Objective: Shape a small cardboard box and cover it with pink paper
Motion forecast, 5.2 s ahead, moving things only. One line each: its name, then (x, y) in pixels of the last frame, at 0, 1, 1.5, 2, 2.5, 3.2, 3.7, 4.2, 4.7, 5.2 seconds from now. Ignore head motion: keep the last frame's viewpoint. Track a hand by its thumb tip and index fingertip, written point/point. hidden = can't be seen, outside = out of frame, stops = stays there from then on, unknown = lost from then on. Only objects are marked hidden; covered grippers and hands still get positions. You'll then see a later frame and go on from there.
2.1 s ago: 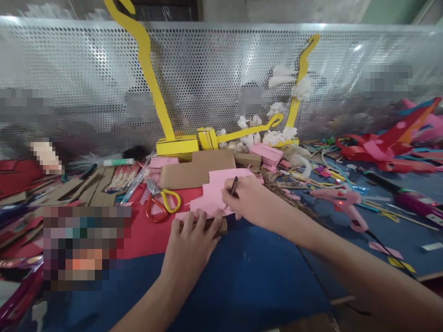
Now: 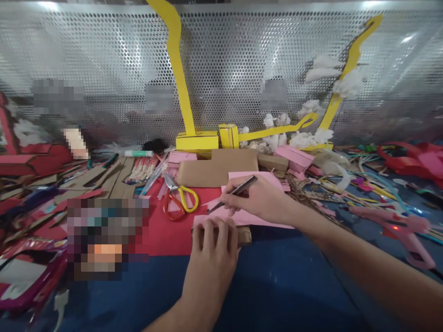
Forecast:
small brown cardboard box: (242, 236) (243, 236) (240, 235) (218, 225) (185, 227) stops
pink paper sheet: (251, 205) (251, 205) (251, 196) (262, 191) (264, 238) (265, 244) (257, 231) (255, 233) (255, 233) (257, 235)
silver craft knife: (234, 193) (221, 192) (271, 221) (296, 201) (307, 252) (312, 241) (272, 250) (270, 250) (275, 250) (283, 247)
left hand: (234, 242)/(229, 221) (231, 240)/(229, 220) (233, 242)/(231, 219) (211, 242)/(195, 198) (205, 307)/(219, 281) (238, 315)/(245, 253) (236, 314)/(245, 251) (234, 312)/(250, 259) (235, 311)/(250, 264) (234, 311)/(249, 264)
right hand: (219, 196)/(225, 204) (211, 195)/(217, 205) (263, 239)/(252, 222) (289, 208)/(282, 208) (302, 271)/(288, 259) (302, 237)/(290, 237) (261, 263)/(258, 259) (258, 259)/(260, 261) (261, 260)/(261, 262) (263, 261)/(263, 261)

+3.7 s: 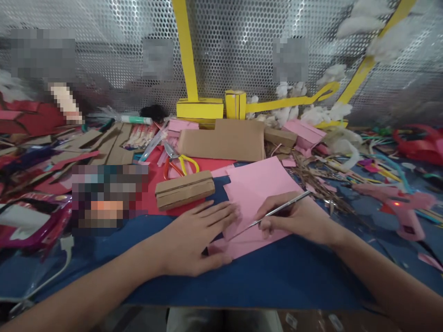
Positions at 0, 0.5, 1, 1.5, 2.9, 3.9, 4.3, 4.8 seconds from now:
pink paper sheet: (258, 196) (255, 198) (256, 198) (258, 200) (261, 200) (263, 203) (269, 200) (268, 197)
silver craft knife: (271, 213) (269, 213) (275, 213) (284, 210) (295, 203) (326, 209) (288, 227) (271, 226)
left hand: (231, 263)/(244, 214) (229, 262)/(248, 221) (230, 261)/(248, 225) (229, 261)/(247, 226) (225, 258)/(245, 227) (220, 273)/(222, 240) (215, 266)/(220, 258) (208, 272)/(220, 262)
right hand: (260, 223)/(256, 221) (257, 220)/(258, 222) (260, 221)/(259, 224) (262, 221)/(261, 223) (269, 217)/(269, 220) (292, 213)/(287, 216) (265, 231)/(262, 233) (246, 234)/(247, 238)

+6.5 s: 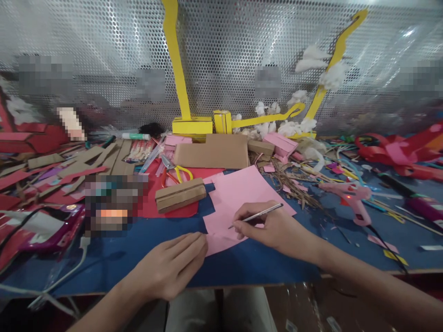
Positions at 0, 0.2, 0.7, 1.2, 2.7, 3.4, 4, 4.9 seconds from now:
silver craft knife: (256, 215) (261, 215) (255, 209) (255, 210) (260, 209) (265, 204) (273, 198) (288, 210)
left hand: (198, 259)/(208, 251) (197, 259)/(208, 252) (211, 262)/(217, 243) (210, 260)/(222, 237) (207, 255)/(220, 232) (206, 255)/(219, 234) (206, 255)/(219, 233) (213, 259)/(221, 235)
right hand: (235, 225)/(235, 230) (240, 224)/(240, 229) (234, 220)/(236, 226) (226, 222)/(239, 223) (237, 225)/(248, 222) (243, 221)/(254, 216) (252, 213)/(261, 211) (256, 211)/(270, 217)

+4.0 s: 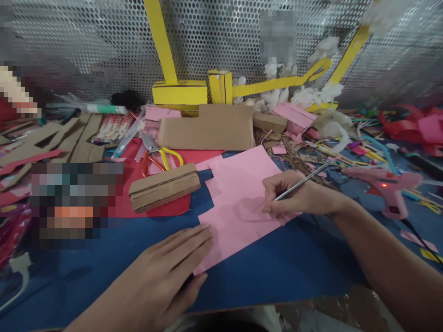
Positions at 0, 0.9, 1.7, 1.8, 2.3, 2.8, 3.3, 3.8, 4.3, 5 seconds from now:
small brown cardboard box: (165, 188) (165, 188) (165, 188) (165, 188) (165, 188) (165, 188) (165, 188) (165, 188) (178, 185) (199, 181)
pink paper sheet: (245, 197) (251, 196) (256, 195) (258, 195) (260, 196) (263, 214) (265, 212) (270, 217) stops
pink paper strip: hidden hidden hidden hidden hidden (237, 241) (247, 271) (222, 166) (235, 167) (241, 198)
silver craft knife: (291, 190) (315, 209) (321, 288) (326, 291) (379, 310) (287, 189) (282, 191) (274, 225) stops
left hand: (201, 270)/(218, 239) (210, 278)/(221, 243) (239, 247)/(253, 217) (239, 249)/(253, 216) (239, 265)/(245, 219) (213, 256)/(216, 254) (198, 294)/(215, 278) (219, 170)/(212, 181) unknown
right hand: (263, 212)/(275, 208) (268, 210)/(288, 218) (267, 236)/(282, 263) (269, 238)/(285, 267) (296, 234)/(305, 253) (257, 160)/(239, 172) (253, 165)/(240, 171) (240, 159)/(231, 160) (244, 155)/(249, 161) (237, 181)/(240, 188)

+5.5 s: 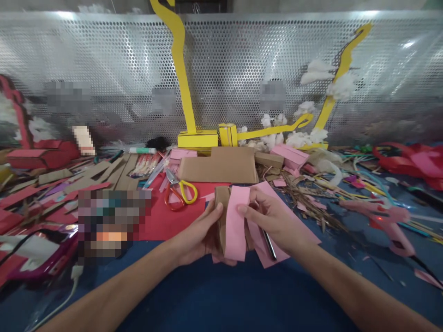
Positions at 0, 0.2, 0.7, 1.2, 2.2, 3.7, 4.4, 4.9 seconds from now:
small brown cardboard box: (222, 219) (225, 219) (234, 224) (235, 225) (240, 224) (228, 202) (231, 199) (232, 196)
pink paper strip: (237, 223) (237, 219) (236, 223) (235, 226) (245, 228) (240, 205) stops
left hand: (225, 203)/(235, 204) (230, 212)/(237, 208) (243, 235)/(237, 207) (243, 243)/(236, 206) (245, 247)/(239, 204) (219, 202)/(229, 190) (228, 215)/(230, 192) (222, 211)/(225, 192)
right hand: (238, 206)/(242, 209) (238, 202)/(245, 207) (236, 204)/(244, 210) (238, 205)/(245, 210) (244, 208)/(244, 188) (262, 185)/(263, 193) unknown

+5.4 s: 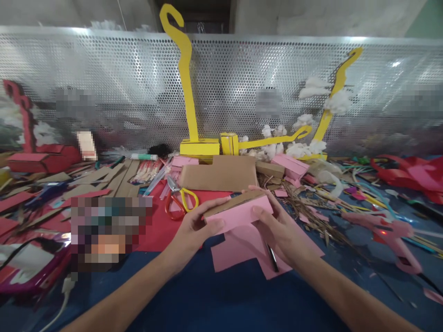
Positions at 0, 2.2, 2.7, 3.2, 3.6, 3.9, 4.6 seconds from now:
small brown cardboard box: (235, 205) (217, 213) (194, 206) (205, 218) (202, 213) (202, 212) (206, 221)
pink paper strip: (239, 215) (236, 208) (257, 219) stops
pink hot glue gun: (388, 231) (388, 231) (388, 231) (388, 231) (417, 212) (366, 208) (265, 198)
left hand: (225, 222)/(227, 201) (211, 203)/(204, 191) (192, 192)/(198, 189) (206, 202)/(216, 208) (200, 199)/(212, 203) (200, 198)/(211, 201) (207, 199)/(219, 209)
right hand: (254, 206)/(252, 188) (252, 202)/(252, 213) (292, 215)/(291, 202) (409, 263)/(423, 260) (387, 222)/(403, 241) unknown

